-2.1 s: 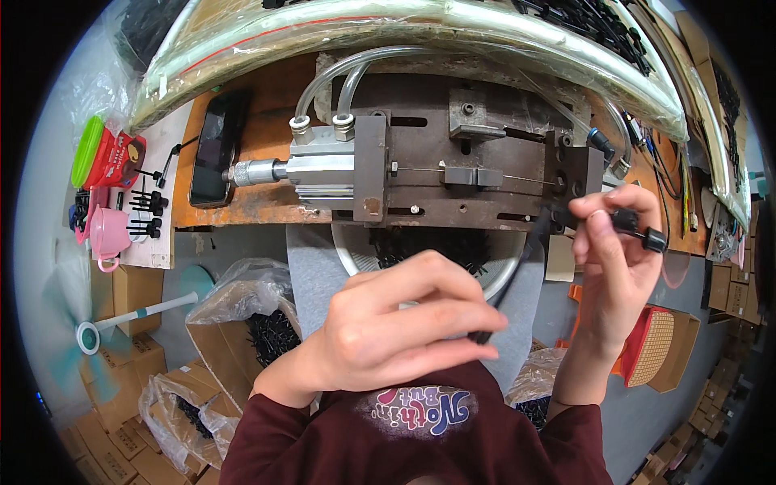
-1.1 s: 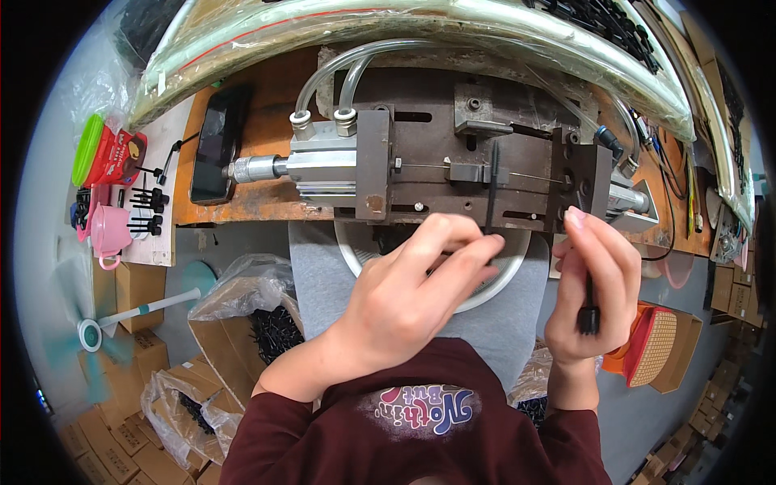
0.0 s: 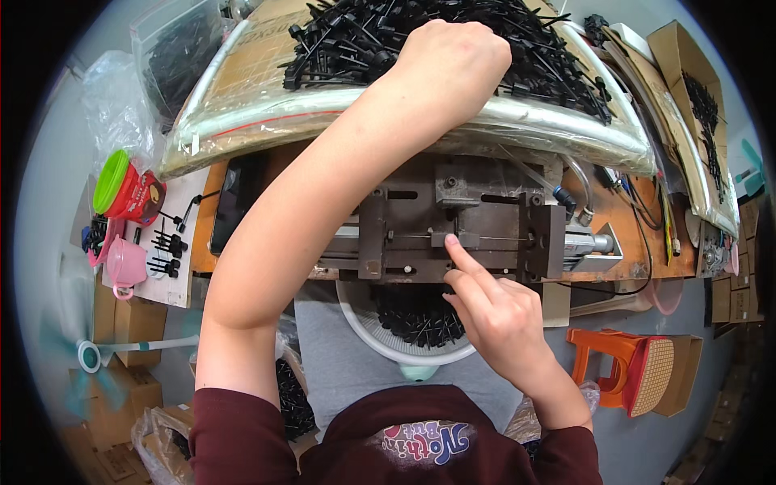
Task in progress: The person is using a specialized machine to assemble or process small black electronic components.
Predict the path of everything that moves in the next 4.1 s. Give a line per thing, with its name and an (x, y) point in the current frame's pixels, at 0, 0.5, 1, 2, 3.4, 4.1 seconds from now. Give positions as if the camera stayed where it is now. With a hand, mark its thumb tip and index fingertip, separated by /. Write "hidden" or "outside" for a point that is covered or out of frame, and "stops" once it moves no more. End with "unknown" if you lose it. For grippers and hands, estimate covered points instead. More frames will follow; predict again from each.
black plastic stem part: (457, 227) (458, 253) hidden hidden hidden hidden
black plastic stem part: hidden (413, 160) (460, 230) hidden hidden hidden
black plastic stem part: hidden hidden hidden (580, 204) (459, 229) (460, 226)
left hand: (474, 68)/(476, 69) (413, 238)/(427, 196) (452, 309)/(456, 289) (471, 324)/(474, 269) (465, 300)/(467, 263) (453, 305)/(454, 284)
right hand: (467, 299)/(462, 284) (474, 194)/(487, 167) (395, 65)/(395, 36) (523, 183)/(481, 197) (477, 242)/(419, 242) (397, 59)/(396, 42)

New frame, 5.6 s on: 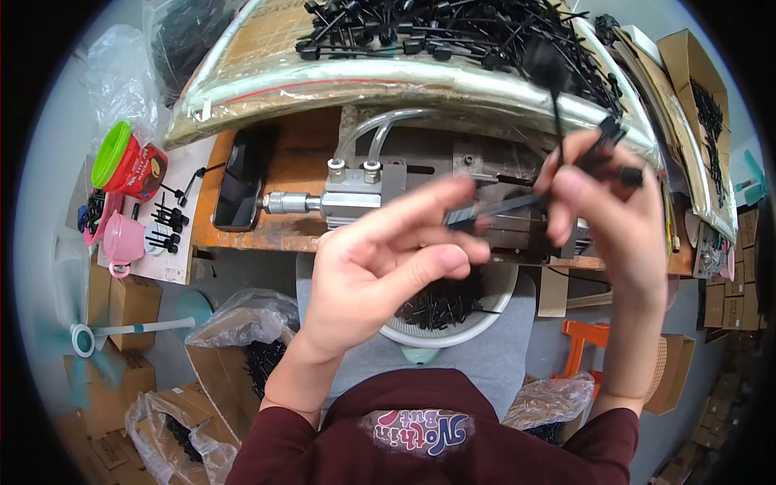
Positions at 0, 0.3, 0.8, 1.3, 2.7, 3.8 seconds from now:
black plastic stem part: (491, 210) (476, 262) (476, 205) hidden hidden hidden
bunch of black stem parts: (588, 155) (610, 202) (606, 265) (585, 247) (586, 294) (518, 265)
left hand: (458, 261)/(447, 171) (463, 307)/(479, 277) (465, 281)/(476, 256) (471, 300)/(479, 273) (466, 279)/(473, 256) (471, 263)/(478, 234)
right hand: (573, 146)/(560, 128) (594, 204)/(586, 177) (615, 251)/(608, 244) (585, 241)/(577, 219) (569, 262)/(582, 247) (510, 290)/(519, 269)

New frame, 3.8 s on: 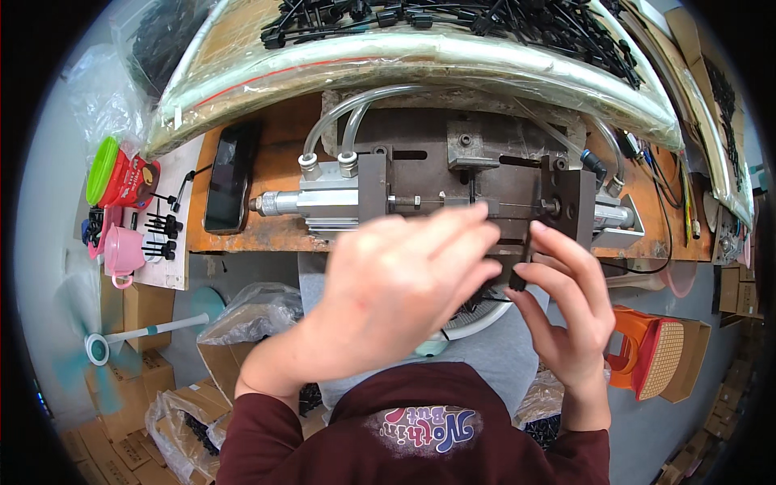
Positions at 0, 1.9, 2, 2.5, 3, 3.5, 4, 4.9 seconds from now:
black plastic stem part: hidden (471, 208) (474, 207) (475, 191) hidden hidden hidden hidden
black plastic stem part: hidden (452, 147) (459, 146) (579, 212) (474, 195) (472, 205) hidden hidden
black plastic stem part: hidden hidden hidden hidden hidden outside (464, 188) (473, 200)
bunch of black stem parts: hidden hidden hidden hidden hidden hidden (405, 4) (540, 183)
left hand: (469, 261)/(475, 228) (466, 293)/(464, 272) (467, 289)/(466, 269) (473, 276)/(476, 251) (416, 15)/(408, 5) (351, 21)/(355, 7) (461, 285)/(461, 262) (486, 287)/(491, 237)
right hand: (516, 288)/(525, 267) (506, 145)/(492, 135) (513, 144)/(497, 132) (552, 268)/(572, 221) (479, 278)/(478, 257) (482, 242)/(488, 209) (437, 6)/(435, 2) (540, 172)/(510, 183)

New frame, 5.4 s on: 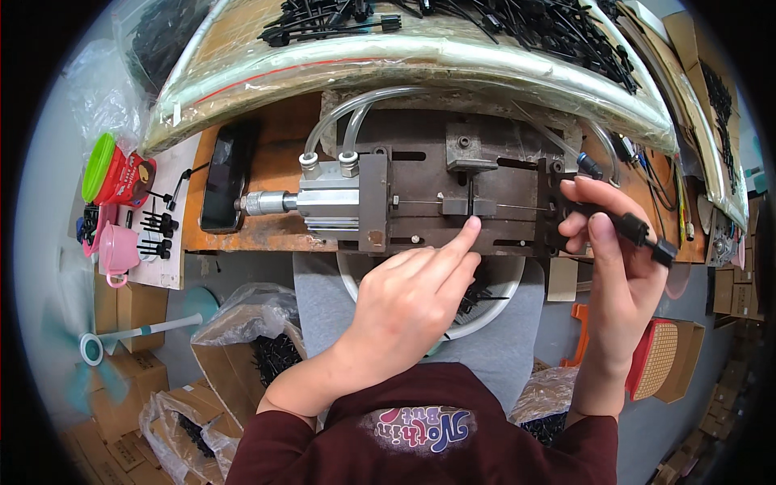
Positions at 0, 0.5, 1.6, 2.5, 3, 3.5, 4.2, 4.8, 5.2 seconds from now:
bunch of black stem parts: (618, 224) (535, 321) (474, 234) hidden hidden hidden hidden hidden hidden
black plastic stem part: (470, 201) (470, 225) hidden hidden hidden hidden hidden hidden hidden
black plastic stem part: (360, 25) (360, 25) (376, 23) (470, 199) (473, 187) hidden hidden hidden hidden
black plastic stem part: hidden hidden hidden outside (554, 88) (472, 201) (480, 236) hidden hidden
black plastic stem part: hidden hidden hidden hidden hidden hidden (466, 107) (469, 196) (469, 188)
left hand: (462, 283)/(469, 260) (494, 319)/(505, 275) (406, 36)/(376, 10) (467, 292)/(469, 264) (469, 281)/(472, 256) (452, 10)/(449, 9) (454, 160)/(425, 145) (460, 284)/(467, 263) (467, 281)/(471, 253)
right hand: (601, 215)/(585, 183) (526, 285)/(529, 260) (481, 282)/(486, 262) outside (523, 115)/(535, 75) (478, 280)/(479, 262) (583, 39)/(578, 7) (522, 12)/outside (605, 38)/(599, 15)

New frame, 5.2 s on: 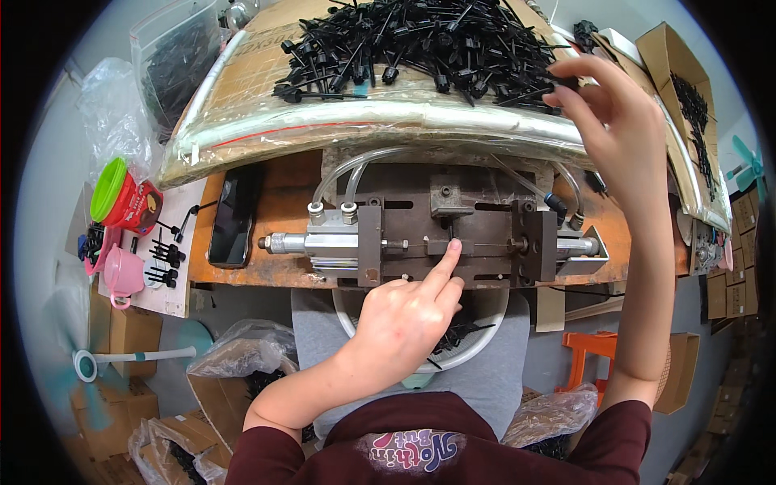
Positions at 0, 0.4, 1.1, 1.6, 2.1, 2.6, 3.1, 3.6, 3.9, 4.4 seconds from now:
black plastic stem part: (561, 82) (496, 226) (452, 235) hidden hidden hidden hidden hidden hidden hidden
black plastic stem part: hidden (469, 86) (473, 95) (446, 203) (451, 233) (454, 229) hidden hidden hidden hidden
bunch of black stem parts: hidden hidden hidden hidden (440, 86) (547, 19) (503, 194) (542, 239) (543, 258) (521, 270)
black plastic stem part: hidden hidden hidden hidden hidden hidden hidden (450, 242) (452, 231) (445, 269)
left hand: (451, 311)/(454, 287) (477, 104)/(478, 75) (476, 106)/(478, 84) (434, 262)/(439, 229) (446, 308)/(450, 291) (448, 307)/(451, 291) (427, 274)/(411, 197) (448, 317)/(447, 299) (450, 307)/(451, 286) (463, 371)/(481, 326)
right hand: (563, 88)/(559, 67) (506, 273)/(509, 257) (449, 299)/(454, 288) (502, 117)/(499, 91) (452, 87)/(431, 74) (526, 20)/(529, 22) (530, 159)/(517, 147) (567, 223)/(561, 206) (560, 244)/(562, 229) (514, 275)/(529, 254)

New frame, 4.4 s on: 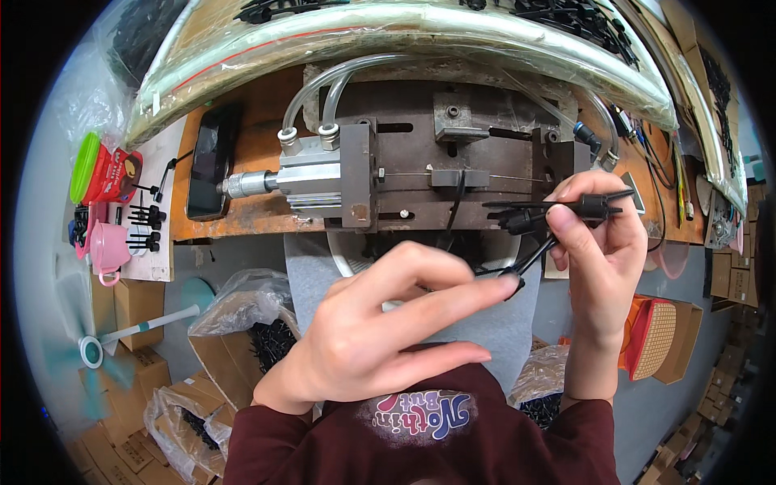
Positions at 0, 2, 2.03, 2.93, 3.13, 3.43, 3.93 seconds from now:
bunch of black stem parts: (552, 213) (548, 282) (545, 282) hidden hidden hidden hidden
black plastic stem part: hidden hidden hidden (463, 162) (463, 163) (462, 203) hidden
black plastic stem part: hidden hidden hidden (542, 265) (548, 273) (524, 282) (463, 175)
left hand: (476, 337)/(503, 284) (465, 260)/(469, 229) (467, 266)/(474, 232) (460, 251)/(465, 224) (456, 253)/(461, 226) (492, 335)/(518, 286) (454, 261)/(461, 236)
right hand: (544, 219)/(562, 193) (561, 251)/(559, 239) (557, 252)/(555, 241) (583, 242)/(571, 214) (592, 243)/(582, 213) (564, 248)/(548, 204) (598, 248)/(598, 193)

